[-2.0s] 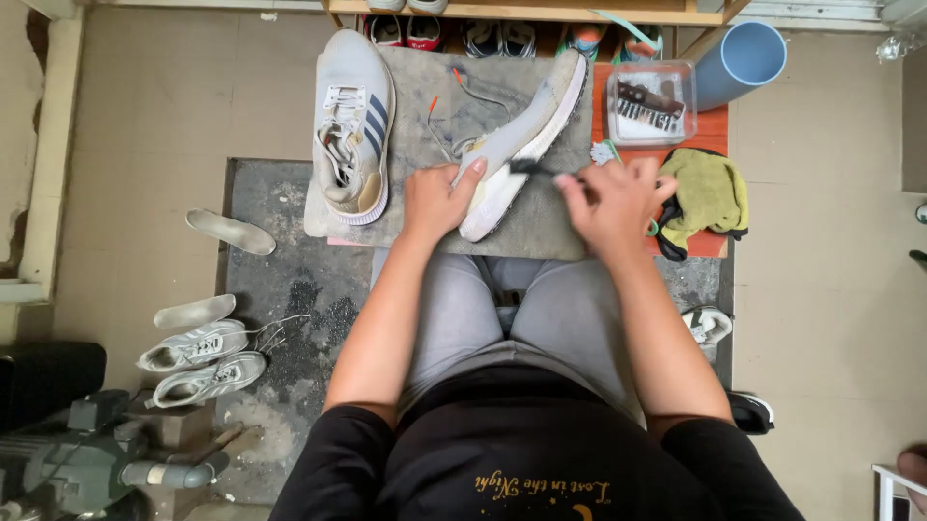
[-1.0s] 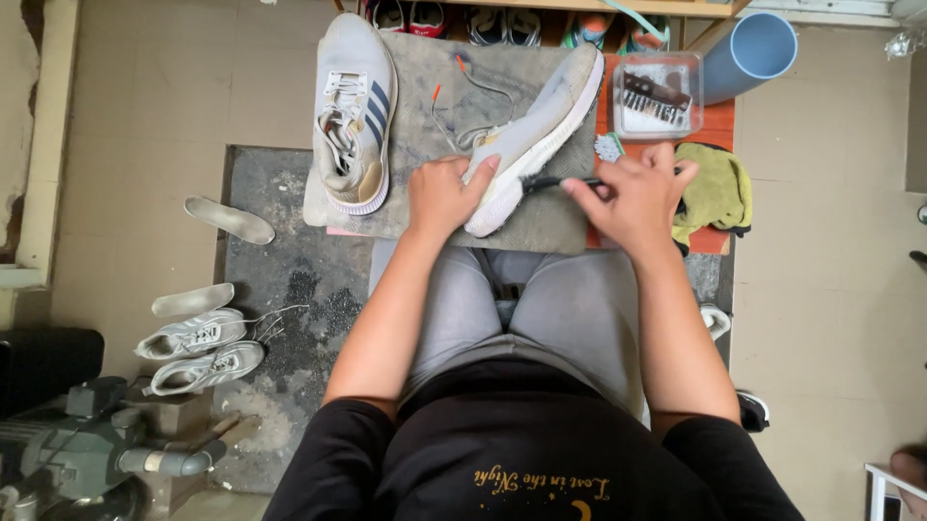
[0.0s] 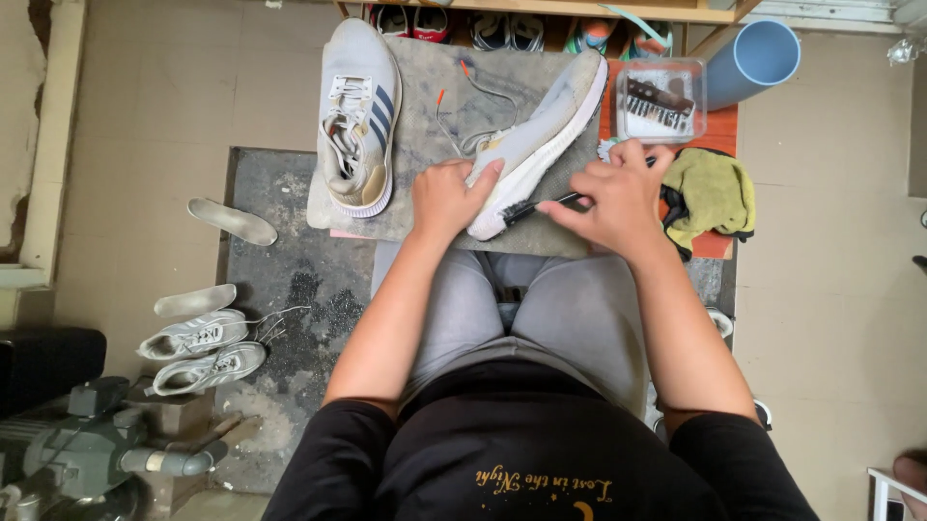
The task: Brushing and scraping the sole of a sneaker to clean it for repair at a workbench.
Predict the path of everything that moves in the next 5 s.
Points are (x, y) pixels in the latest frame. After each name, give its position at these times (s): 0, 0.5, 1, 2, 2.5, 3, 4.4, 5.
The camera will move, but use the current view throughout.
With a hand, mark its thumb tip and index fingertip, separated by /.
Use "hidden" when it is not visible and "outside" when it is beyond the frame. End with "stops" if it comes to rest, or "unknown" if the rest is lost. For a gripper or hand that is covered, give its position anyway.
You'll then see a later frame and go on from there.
grey sneaker with blue stripes: (535, 142) (534, 139) (532, 143) (536, 138) (481, 112) (491, 121) (508, 103) (510, 103)
black cleaning brush: (550, 204) (582, 164) (563, 182) (599, 155) (562, 152) (528, 142) (548, 170) (594, 167)
left hand: (497, 168)/(469, 192) (496, 166)/(466, 191) (495, 167)/(467, 192) (512, 190)/(477, 180) (482, 169)/(471, 176) (511, 212)/(504, 203) (467, 175)/(446, 192) (494, 172)/(466, 137)
right hand: (542, 202)/(586, 205) (577, 163)/(617, 176) (557, 180)/(595, 190) (603, 163)/(603, 188) (546, 176)/(570, 187) (505, 179)/(533, 181) (561, 196)/(564, 179) (605, 197)/(608, 178)

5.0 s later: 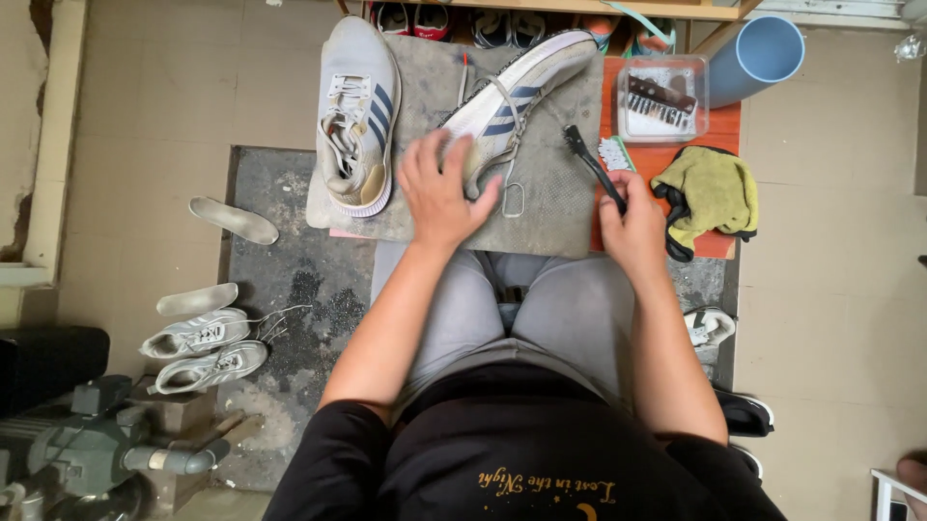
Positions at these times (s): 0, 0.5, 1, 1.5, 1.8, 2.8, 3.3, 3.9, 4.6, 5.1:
grey sneaker with blue stripes: (511, 106) (513, 95) (520, 92) (529, 101) stops
black cleaning brush: (597, 169) (669, 139) (683, 124) (519, 187) (525, 186) (554, 177) (550, 180) (551, 180) (530, 197) (555, 175)
left hand: (495, 175)/(467, 140) (481, 158)/(450, 103) (490, 137)/(459, 87) (476, 116)/(468, 99) (472, 120)/(473, 105) stops
right hand: (608, 199)/(611, 180) (694, 159)/(699, 172) (703, 134)/(707, 142) (532, 199)/(532, 190) (540, 193)/(543, 197) (567, 182)/(574, 207) (563, 185)/(571, 208) (565, 184)/(572, 211) (525, 195)/(543, 215) (562, 180)/(584, 199)

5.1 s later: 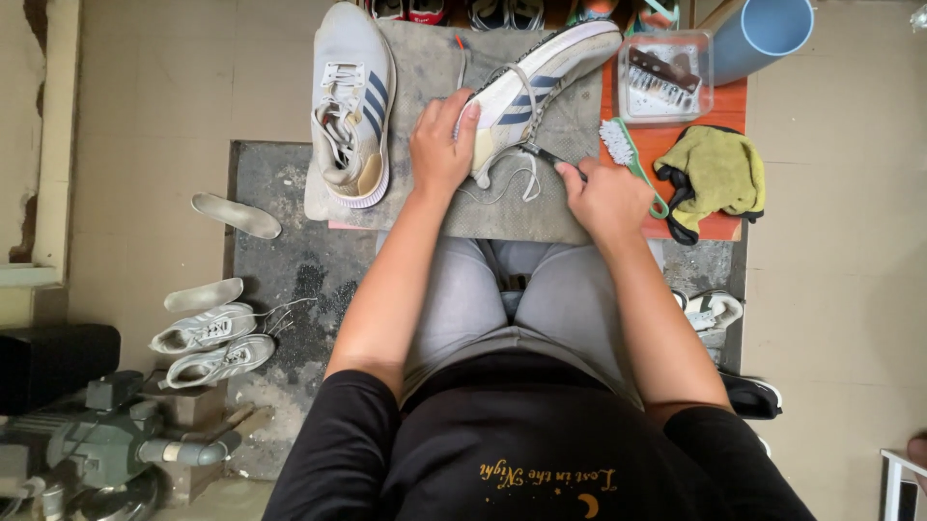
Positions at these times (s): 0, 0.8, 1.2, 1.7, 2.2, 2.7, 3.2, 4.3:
grey sneaker with blue stripes: (527, 91) (530, 87) (530, 85) (532, 87) (531, 83) (515, 78) (511, 163) (487, 157)
black cleaning brush: (556, 161) (514, 166) (534, 162) (507, 170) (526, 165) (563, 151) (559, 132) (584, 91)
left hand: (471, 110)/(470, 95) (453, 86)/(462, 81) (453, 88)/(462, 80) (454, 88)/(463, 82) (453, 85)/(462, 82) (433, 86)/(446, 102) (452, 127)/(459, 135) (456, 163)/(451, 120)
right hand: (563, 165)/(585, 185) (526, 170)/(553, 193) (545, 163)/(564, 185) (518, 176)/(538, 194) (536, 174)/(554, 194) (583, 168)/(587, 206) (552, 168)/(573, 139) (552, 132)/(553, 155)

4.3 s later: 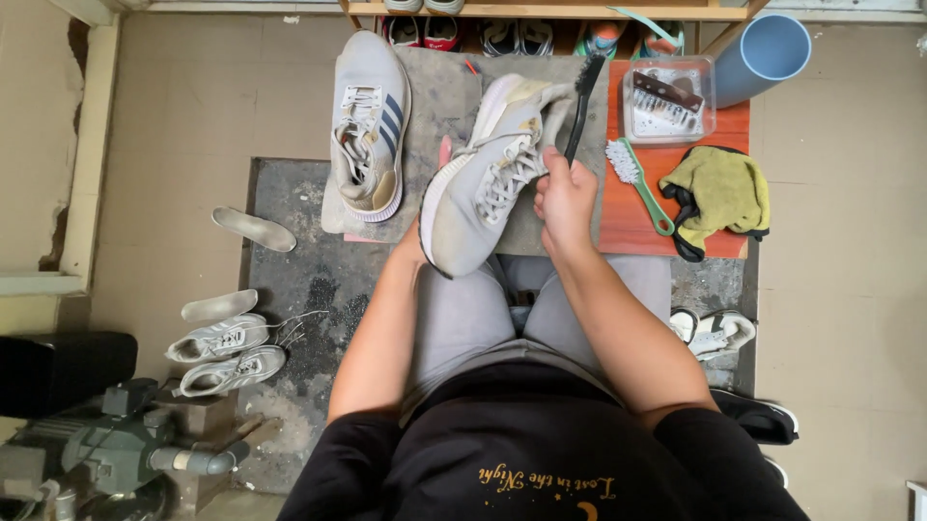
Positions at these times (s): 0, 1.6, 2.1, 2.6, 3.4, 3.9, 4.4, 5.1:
grey sneaker with blue stripes: (490, 174) (527, 76) (532, 79) (553, 67) (544, 107) (558, 115) (564, 122) (550, 133)
black cleaning brush: (581, 111) (545, 149) (543, 142) (539, 149) (554, 173) (540, 204) (570, 193) (669, 122)
left hand: (460, 179)/(457, 139) (551, 31)/(534, 21) (569, 28)/(546, 36) (554, 87)/outside (565, 64)/(515, 94) (592, 74)/(526, 91) (600, 84)/(530, 96) (573, 84)/(546, 101)
right hand: (551, 150)/(553, 172) (566, 170)/(561, 153) (558, 159)/(548, 139) (556, 166)/(550, 151) (564, 182)/(568, 178) (544, 203)/(558, 222) (571, 194)/(588, 211) (689, 125)/(694, 128)

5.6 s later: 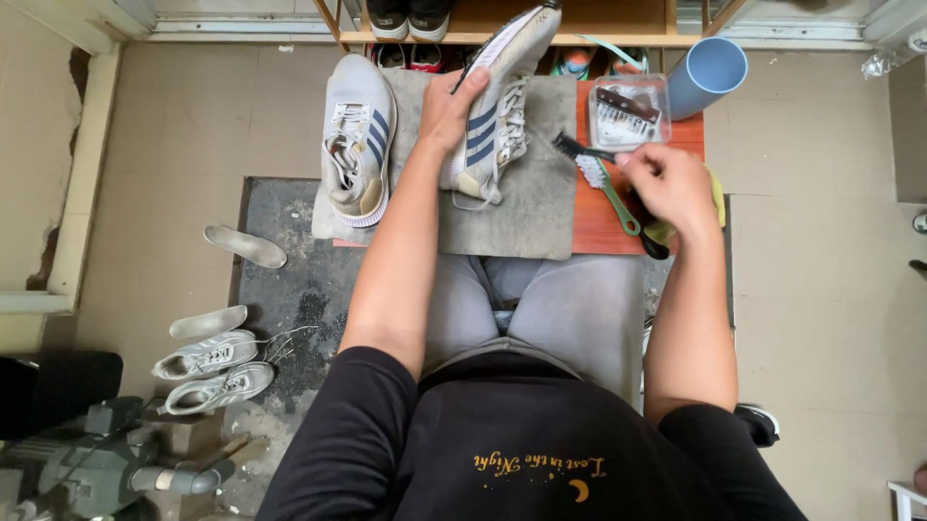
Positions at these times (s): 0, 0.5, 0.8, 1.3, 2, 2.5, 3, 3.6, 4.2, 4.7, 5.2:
grey sneaker with blue stripes: (495, 107) (462, 92) (466, 92) (471, 101) (479, 102) (480, 102) (476, 98) (472, 96) (465, 92) (499, 130) (506, 135)
black cleaning brush: (597, 153) (510, 167) (509, 164) (512, 166) (534, 154) (519, 189) (527, 165) (523, 173) (512, 187) (512, 204) (508, 200)
left hand: (484, 72)/(463, 103) (420, 60)/(417, 97) (430, 66)/(424, 101) (446, 80)/(443, 108) (459, 77)/(442, 106) (455, 81)/(443, 107) (452, 77)/(442, 105) (442, 73)/(434, 103) (430, 89)/(453, 110) (489, 122)/(478, 158) (478, 130)/(470, 100)
right hand: (622, 158)/(628, 177) (517, 172)/(536, 184) (512, 168)/(533, 179) (518, 166)/(545, 183) (540, 154)/(563, 184) (523, 186)/(551, 220) (536, 169)/(558, 194) (528, 175)/(553, 199) (512, 194)/(541, 204) (512, 212)/(528, 209) (509, 210)/(523, 208)

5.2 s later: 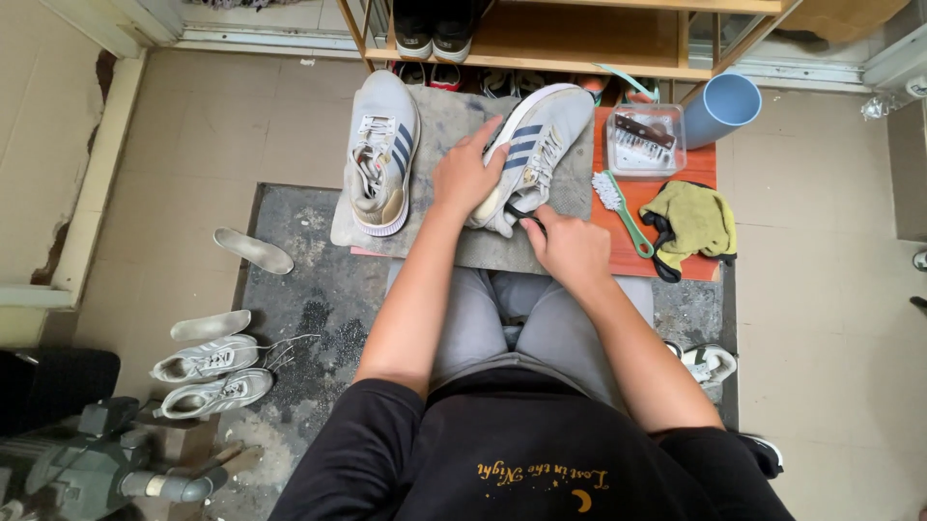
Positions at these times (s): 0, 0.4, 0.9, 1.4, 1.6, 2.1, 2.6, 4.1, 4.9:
black cleaning brush: (529, 216) (528, 218) (540, 209) (556, 199) (565, 190) (546, 209) (547, 205) (533, 226) (562, 202)
left hand: (503, 147)/(497, 119) (526, 157)/(505, 123) (518, 151)/(509, 127) (515, 155)/(513, 129) (515, 157)/(515, 132) (516, 157)/(516, 132) (514, 159)/(514, 133) (506, 149)/(503, 126) (504, 149)/(501, 125)
right hand: (530, 225)/(542, 224) (531, 230)/(542, 223) (554, 213)/(568, 214) (549, 197)/(576, 202) (562, 189)/(588, 194) (538, 207)/(561, 213) (536, 204)/(555, 201) (539, 235)/(562, 249) (567, 210)/(584, 226)

